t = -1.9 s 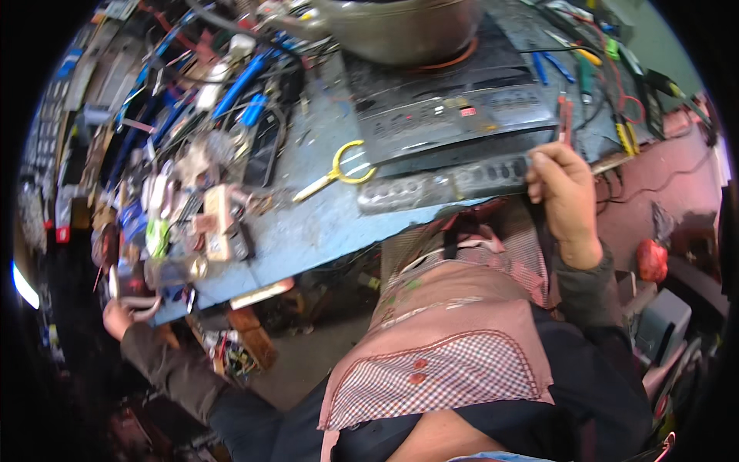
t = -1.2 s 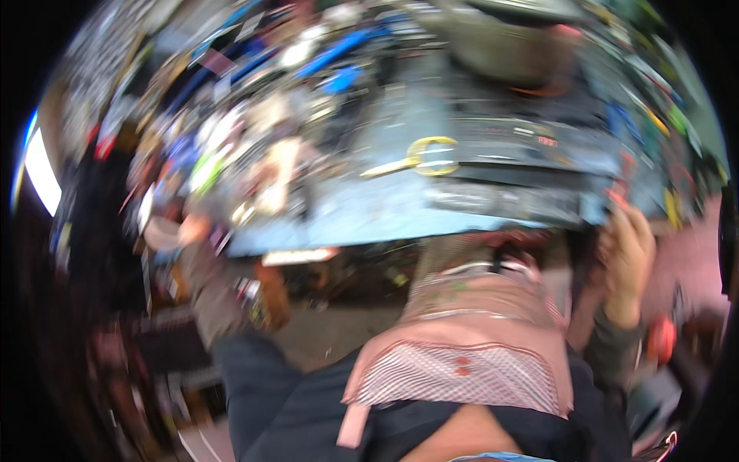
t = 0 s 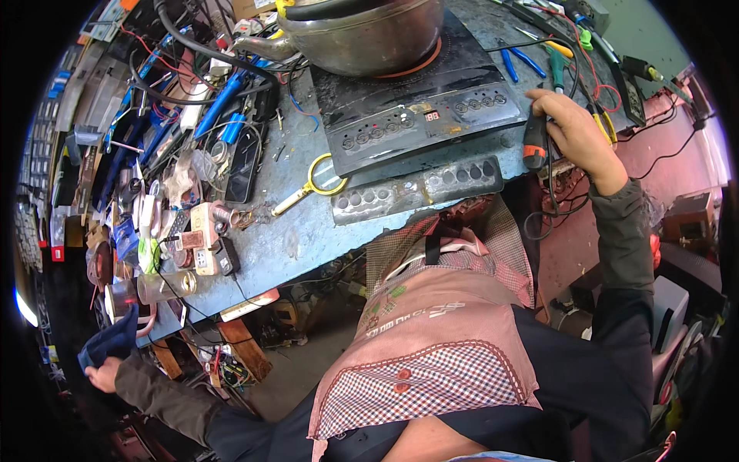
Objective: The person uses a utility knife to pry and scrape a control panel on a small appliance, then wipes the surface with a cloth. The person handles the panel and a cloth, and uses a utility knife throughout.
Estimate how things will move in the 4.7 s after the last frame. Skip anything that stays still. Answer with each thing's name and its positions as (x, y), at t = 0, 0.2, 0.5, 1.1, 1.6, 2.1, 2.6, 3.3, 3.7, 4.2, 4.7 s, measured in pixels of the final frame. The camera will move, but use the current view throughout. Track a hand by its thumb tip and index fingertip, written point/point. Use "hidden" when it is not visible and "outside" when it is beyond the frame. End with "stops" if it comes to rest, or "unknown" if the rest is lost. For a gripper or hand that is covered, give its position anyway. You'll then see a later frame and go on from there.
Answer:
orange and black utility knife: (535, 136) (595, 117) (591, 142) (546, 122) (550, 115) (527, 115) (557, 128) (532, 120) (547, 118) (559, 127) (542, 128)
blue cloth: (110, 341) (107, 362) (139, 307) (319, 94) stops
left hand: (96, 354)/(88, 360) (90, 371)/(82, 383) (88, 329)/(85, 344) (326, 97)/(316, 89) (328, 102)/(321, 97) stops
right hand: (553, 120)/(543, 108) (581, 110)/(584, 94) (580, 120)/(572, 106) (502, 110)/(507, 115) (495, 106)/(500, 109) (481, 108)/(487, 109) (513, 110)/(517, 115) (477, 108)/(482, 111) (494, 101)/(500, 105) (515, 108)/(519, 113) (498, 106)/(502, 114)

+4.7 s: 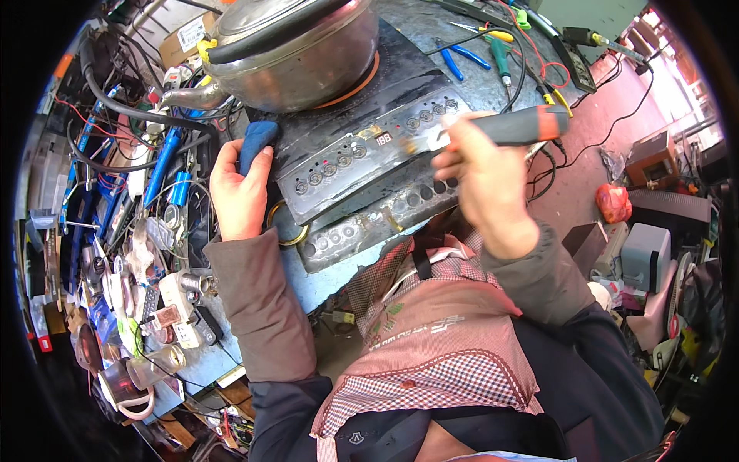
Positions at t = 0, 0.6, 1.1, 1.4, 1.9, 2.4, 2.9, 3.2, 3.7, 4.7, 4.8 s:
orange and black utility knife: (499, 129) (516, 123) (485, 132) (487, 130) (504, 141) (570, 104) (551, 92) (538, 96) (516, 110) (495, 128) (499, 128)
blue cloth: (256, 142) (256, 143) (256, 143) (238, 150) (255, 155) (246, 195) stops
left hand: (266, 147)/(260, 144) (266, 149)/(260, 145) (265, 148)/(259, 146) (238, 145)/(234, 144) (245, 148)/(237, 157) (243, 220)/(214, 209) (213, 352)/(196, 350) (201, 378)/(190, 378) (206, 338)/(192, 336) (137, 190)/(134, 189) (133, 184)/(124, 187)
right hand: (450, 116)/(454, 122) (468, 112)/(472, 117) (436, 124)/(440, 127) (432, 124)/(438, 126) (503, 124)/(486, 128) (565, 89)/(543, 88) (530, 80)/(529, 66) (517, 81)/(516, 62) (501, 100)/(505, 70) (510, 112)/(492, 99) (511, 112)/(493, 99)

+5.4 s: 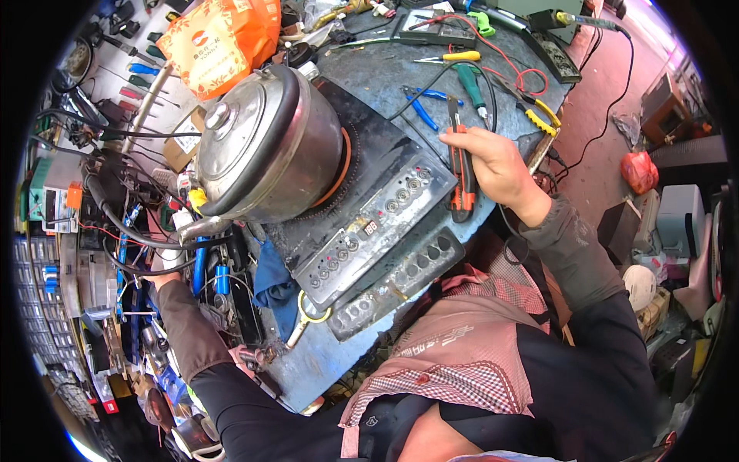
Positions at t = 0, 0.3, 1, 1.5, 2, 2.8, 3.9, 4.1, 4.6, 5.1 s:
orange and black utility knife: (461, 167) (452, 177) (481, 201) (481, 201) (481, 201) (481, 201) (481, 201) (484, 165) (542, 251) (566, 293)
flattened white paper roll: (165, 259) (175, 286) (419, 315) (471, 297) (458, 297) (437, 331) (237, 295) stops
white tissue piece: hidden hidden hidden hidden hidden (475, 312) (464, 212) (447, 221) (523, 252) (530, 218)
left hand: (170, 262)/(145, 271) (161, 317)/(161, 314) (383, 341)/(385, 268) (444, 315)/(408, 277) (456, 321)/(432, 273) (363, 345)/(429, 279) (182, 306)/(156, 318) (283, 299)/(264, 286) (497, 233)/(493, 218) (520, 278)/(525, 266)
right hand: (469, 151)/(446, 140) (453, 154)/(432, 145) (439, 307)/(404, 260) (476, 263)/(439, 238) (472, 273)/(443, 242) (482, 277)/(459, 281) (463, 198)/(472, 165) (437, 201)/(450, 150) (519, 251)/(528, 206) (545, 184)/(533, 180)

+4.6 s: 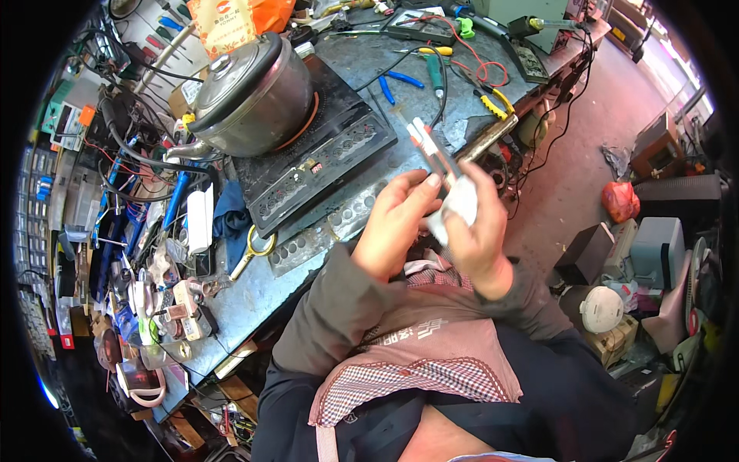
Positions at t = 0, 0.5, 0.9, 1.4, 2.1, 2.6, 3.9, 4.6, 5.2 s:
orange and black utility knife: (430, 150) (472, 214) (465, 243) (459, 264) (463, 250) (472, 235) (322, 245) (290, 269) (307, 177)
white tissue piece: (456, 208) (478, 190) (474, 201) (480, 243) (517, 201) (486, 220) (389, 264) (391, 110) (391, 110)
left hand: (429, 182)/(433, 176) (451, 233)/(460, 227) (448, 258)/(459, 253) (447, 273)/(448, 275) (441, 266)/(451, 260) (446, 254)/(456, 244) (380, 262)/(366, 248) (312, 258)/(337, 256) (424, 266)/(419, 260)
right hand: (453, 206)/(464, 165) (494, 160)/(482, 156) (508, 173)/(484, 175) (476, 234)/(475, 216) (518, 194)/(516, 184) (491, 207)/(486, 201) (398, 264)/(380, 249) (407, 180)/(394, 148) (374, 175)/(379, 149)

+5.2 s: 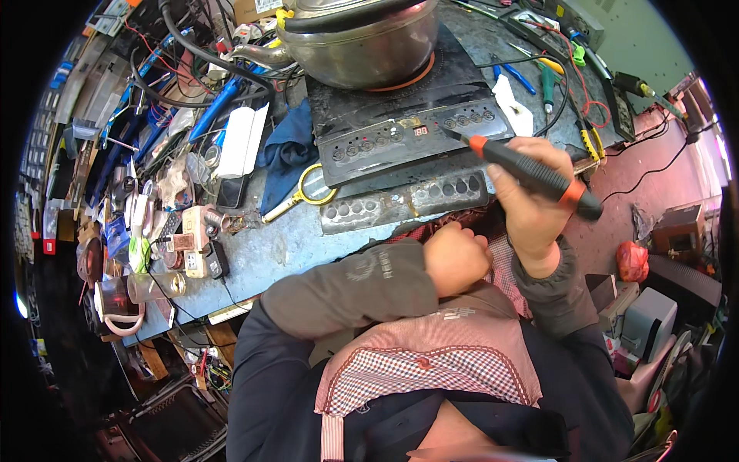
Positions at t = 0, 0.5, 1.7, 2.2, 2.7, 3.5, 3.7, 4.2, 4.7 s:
orange and black utility knife: (529, 173) (411, 215) (408, 210) (416, 206) (525, 124) (517, 125) (517, 127) (501, 122) (595, 150)
left hand: (477, 267)/(473, 259) (461, 264)/(463, 258) (452, 265)/(453, 259) (462, 260)/(463, 256) stops
right hand: (491, 168)/(514, 147) (409, 202)/(400, 167) (404, 189)/(397, 160) (410, 186)/(405, 156) (486, 120)/(491, 107) (484, 119)/(483, 111) (483, 118)/(483, 111) (478, 115)/(472, 108) (582, 135)/(578, 127)

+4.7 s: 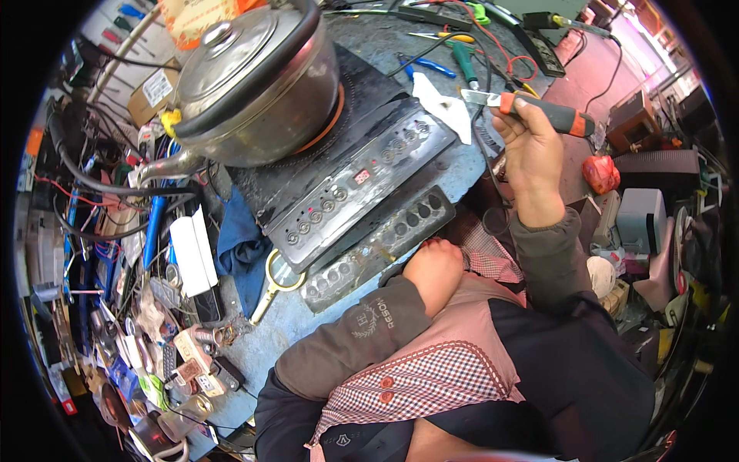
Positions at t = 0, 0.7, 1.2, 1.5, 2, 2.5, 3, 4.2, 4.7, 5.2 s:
orange and black utility knife: (537, 112) (484, 177) (520, 145) (518, 149) (511, 214) (564, 162) (482, 128) (483, 144) (480, 107) (431, 88)
white tissue piece: (443, 107) (443, 107) (448, 140) (453, 132) (452, 136) (461, 134) (450, 115) stops
left hand: (448, 265)/(444, 259) (452, 265)/(453, 255) (476, 244)/(481, 215) (464, 193)/(458, 170) (463, 201)/(453, 167) (476, 183)/(461, 160) (472, 252)/(467, 246) (463, 254)/(459, 244) stops
right hand: (519, 103)/(512, 95) (472, 168)/(467, 150) (498, 144)/(492, 134) (499, 146)/(494, 144) (493, 199)/(496, 180) (550, 156)/(550, 129) (451, 136)/(445, 122) (461, 144)/(454, 138) (462, 118)/(455, 102) (426, 110)/(411, 99)

